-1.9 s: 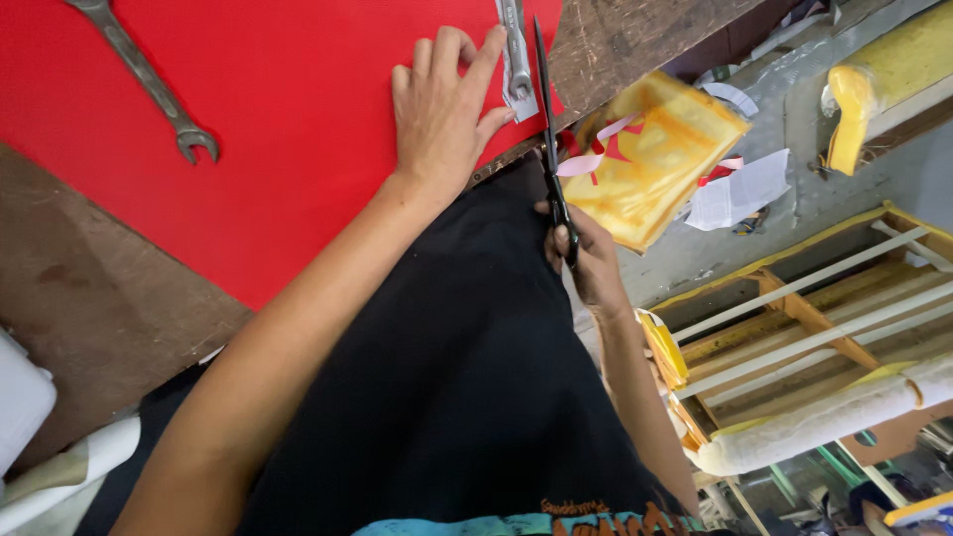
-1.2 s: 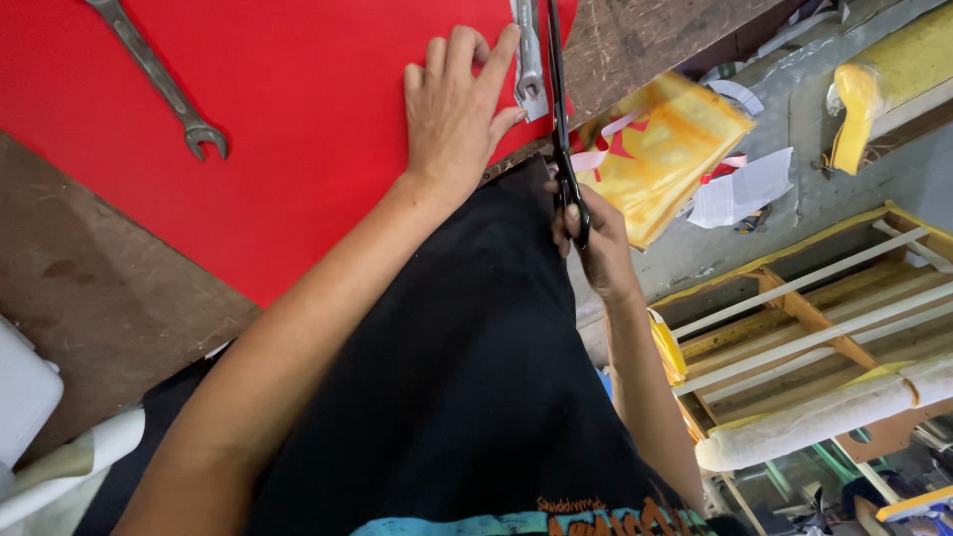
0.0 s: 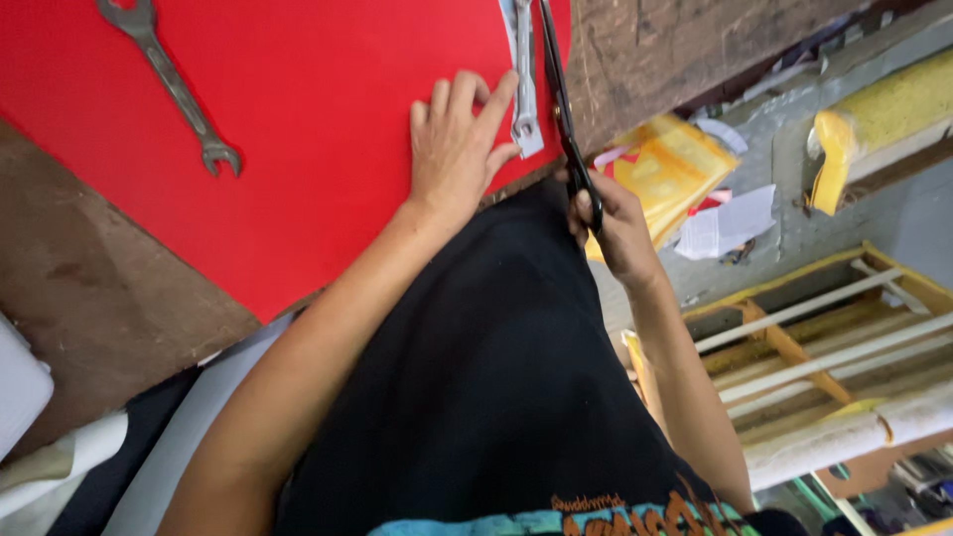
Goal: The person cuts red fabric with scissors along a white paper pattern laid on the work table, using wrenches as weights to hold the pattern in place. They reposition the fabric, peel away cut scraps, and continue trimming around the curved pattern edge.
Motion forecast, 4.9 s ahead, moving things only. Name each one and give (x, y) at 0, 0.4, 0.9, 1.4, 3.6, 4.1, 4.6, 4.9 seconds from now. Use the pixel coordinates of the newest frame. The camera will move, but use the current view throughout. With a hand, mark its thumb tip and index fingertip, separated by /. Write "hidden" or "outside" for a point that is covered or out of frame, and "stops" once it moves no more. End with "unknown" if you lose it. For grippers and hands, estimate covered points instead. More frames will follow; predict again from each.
black-handled scissors: (564, 116) (569, 99) (571, 81) (566, 44) outside outside outside outside
right hand: (578, 191)/(560, 177) (586, 179)/(564, 168) (589, 156)/(569, 145) (593, 128)/(571, 119) (580, 65)/(559, 59) (575, 40)/(553, 43) (575, 31)/(555, 34) (572, 16)/(551, 20)

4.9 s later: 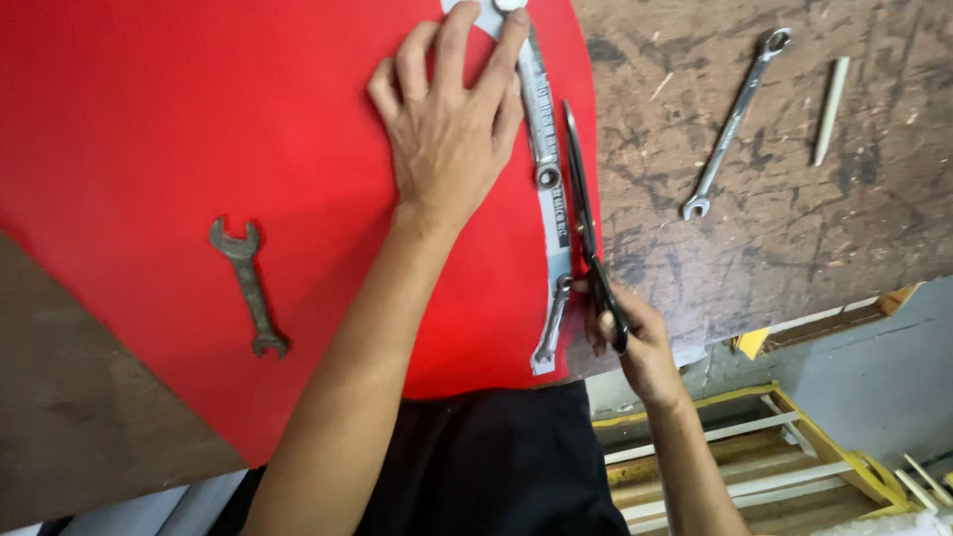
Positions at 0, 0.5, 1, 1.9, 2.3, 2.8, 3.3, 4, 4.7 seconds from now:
black-handled scissors: (587, 234) (588, 215) (589, 201) (598, 160) (608, 141) (627, 116) (656, 82) (688, 17) outside
left hand: (504, 81)/(515, 18) (506, 82)/(519, 7) (500, 80)/(508, 9) (511, 70)/(478, 8) (511, 69)/(479, 9) (507, 74)/(476, 9) (507, 78)/(475, 14) stops
right hand: (601, 316)/(579, 288) (602, 300)/(582, 275) (605, 289)/(582, 263) (620, 253)/(596, 230) (637, 233)/(613, 210) (670, 202)/(643, 185) (718, 157)/(696, 149) (795, 63)/(753, 52) outside

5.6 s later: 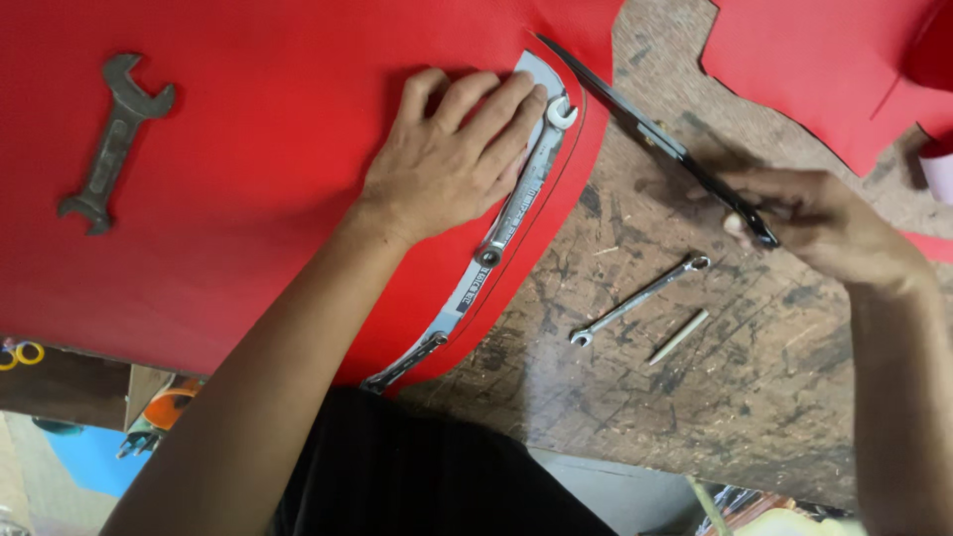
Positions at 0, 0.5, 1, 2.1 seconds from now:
black-handled scissors: (667, 147) (683, 291) (556, 362) (327, 437)
left hand: (515, 154)/(527, 100) (518, 145)/(533, 94) (383, 233)/(383, 199) (312, 374)/(356, 331)
right hand: (758, 236)/(723, 198) (703, 367)/(691, 363) (561, 444)/(529, 401) (307, 509)/(303, 481)

